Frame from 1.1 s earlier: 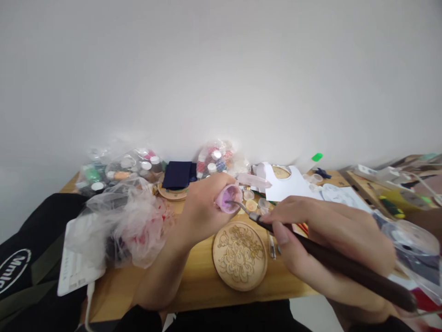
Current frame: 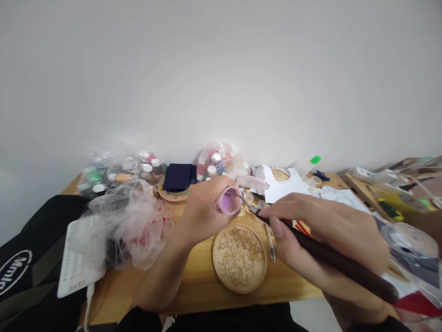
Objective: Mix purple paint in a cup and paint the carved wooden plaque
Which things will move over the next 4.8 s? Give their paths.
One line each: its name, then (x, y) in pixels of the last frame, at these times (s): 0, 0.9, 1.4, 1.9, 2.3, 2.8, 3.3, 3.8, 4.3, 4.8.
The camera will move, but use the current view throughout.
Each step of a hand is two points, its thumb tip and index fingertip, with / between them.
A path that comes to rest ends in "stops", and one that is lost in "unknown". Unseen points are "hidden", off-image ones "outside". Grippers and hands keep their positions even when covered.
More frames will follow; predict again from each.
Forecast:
small cup of purple paint: (229, 201) (242, 202) (244, 203) (242, 202) (239, 203) (238, 199) (235, 198) (235, 205) (236, 204) (227, 195)
palette knife with dark handle: (311, 245) (317, 230) (316, 231) (314, 229) (313, 235) (301, 204) (296, 197) (324, 235) (316, 236) (281, 209)
left hand: (236, 197)/(236, 202) (247, 204)/(245, 207) (243, 204)/(246, 206) (245, 201)/(242, 206) (246, 198)/(246, 203) (241, 198)/(240, 202) (243, 197)/(240, 196) (246, 199)/(245, 200) (246, 199)/(244, 200) (239, 196)/(232, 197)
right hand: (275, 223)/(266, 222) (282, 215)/(280, 229) (280, 216)/(279, 229) (281, 214)/(281, 225) (280, 217)/(273, 219) (274, 189)/(268, 207) (296, 174)/(274, 193) (289, 215)/(283, 217) (282, 219)/(274, 223) (264, 218)/(266, 207)

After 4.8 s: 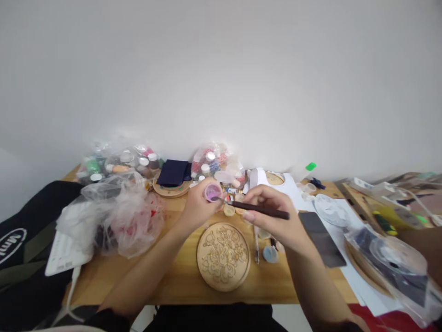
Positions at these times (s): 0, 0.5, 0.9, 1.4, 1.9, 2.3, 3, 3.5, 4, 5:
small cup of purple paint: (213, 193) (186, 218) (185, 220) (182, 225) stops
palette knife with dark handle: (252, 207) (211, 222) (207, 220) (204, 221) (201, 222) (200, 223) (198, 223) (206, 219) stops
left hand: (224, 195)/(218, 196) (191, 223)/(187, 213) (190, 222)/(186, 216) (186, 228)/(182, 221) (185, 228)/(181, 221) (184, 228)/(180, 220) (177, 236)/(175, 223) (194, 235)/(200, 218) (186, 247)/(194, 237) (186, 251)/(191, 254)
right hand: (240, 216)/(244, 206) (214, 227)/(209, 223) (212, 226)/(206, 225) (210, 223)/(208, 224) (208, 221)/(207, 222) (205, 222)/(206, 222) (206, 226)/(200, 226) unknown

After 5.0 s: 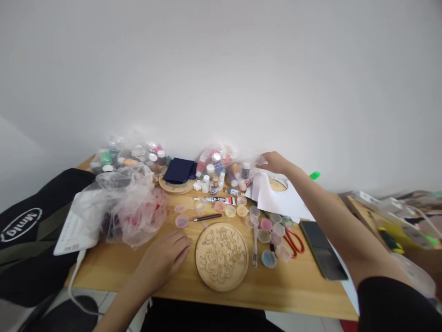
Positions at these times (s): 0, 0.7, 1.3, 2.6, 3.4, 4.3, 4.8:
small clear bag of dark paint bottles: (242, 173) (244, 176) (244, 177) (237, 184) stops
crumpled plastic bag with red print: (128, 206) (128, 206) (128, 206) (134, 211) (134, 223) (126, 217) (126, 217)
left hand: (187, 244)/(190, 249) (217, 227)/(226, 218) (222, 159)/(222, 156) (143, 179)/(136, 171) (135, 210)/(140, 201) unknown
right hand: (258, 166)/(257, 165) (263, 170)/(262, 170) (255, 174)/(255, 173) (211, 152)/(215, 140) (132, 155)/(130, 142) (134, 158)/(146, 155) (145, 159)/(139, 144)

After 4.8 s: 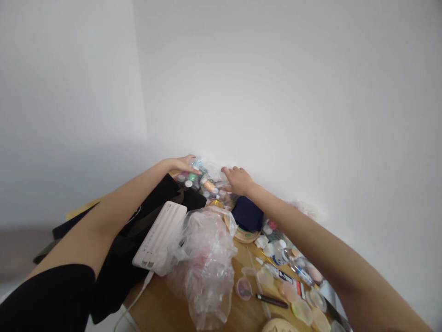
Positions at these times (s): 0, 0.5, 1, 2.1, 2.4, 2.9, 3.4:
clear bag of paint bottles with an orange one: (217, 185) (223, 188) (221, 184) (225, 192) (221, 189) (217, 184) (221, 168)
clear bag of paint bottles with a green one: (191, 175) (190, 165) (202, 176) stops
left hand: (199, 174)/(198, 163) (197, 156)/(190, 158) (207, 171)/(202, 166) (219, 195)/(225, 193) (210, 196)/(206, 190) (213, 164)/(215, 167) unknown
right hand: (222, 189)/(222, 172) (238, 175)/(240, 177) (239, 170)/(242, 176) (236, 192)/(232, 183) (250, 195)/(245, 196) (250, 205)/(248, 208) (255, 203)/(251, 202)

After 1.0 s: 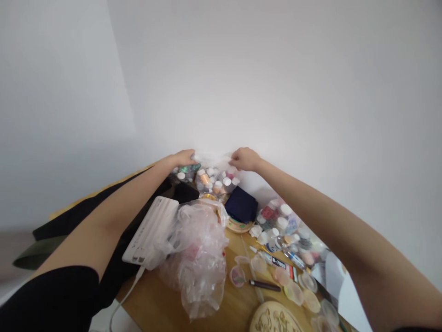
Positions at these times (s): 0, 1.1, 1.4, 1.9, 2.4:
clear bag of paint bottles with an orange one: (215, 176) (214, 183) (210, 180) (207, 176) (211, 160)
left hand: (199, 164)/(194, 159) (211, 187)/(217, 185) (203, 189)/(198, 183) (204, 157)/(207, 159) unknown
right hand: (231, 162)/(234, 168) (229, 184)/(225, 175) (243, 186)/(238, 187) (243, 196)/(242, 199) (248, 194)/(244, 193)

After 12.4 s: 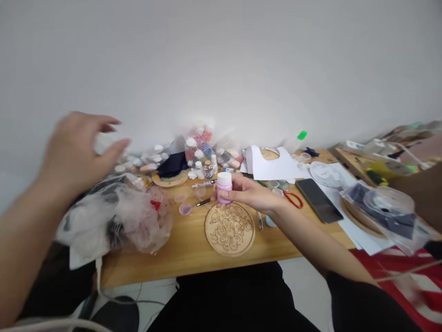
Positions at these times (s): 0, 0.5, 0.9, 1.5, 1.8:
purple paint bottle with white cap: (224, 187) (221, 185) (220, 173) (186, 168) (183, 206)
right hand: (216, 197)/(217, 191) (220, 192)/(214, 181) (222, 162)/(224, 167) (174, 158)/(177, 157) (171, 199)/(161, 194)

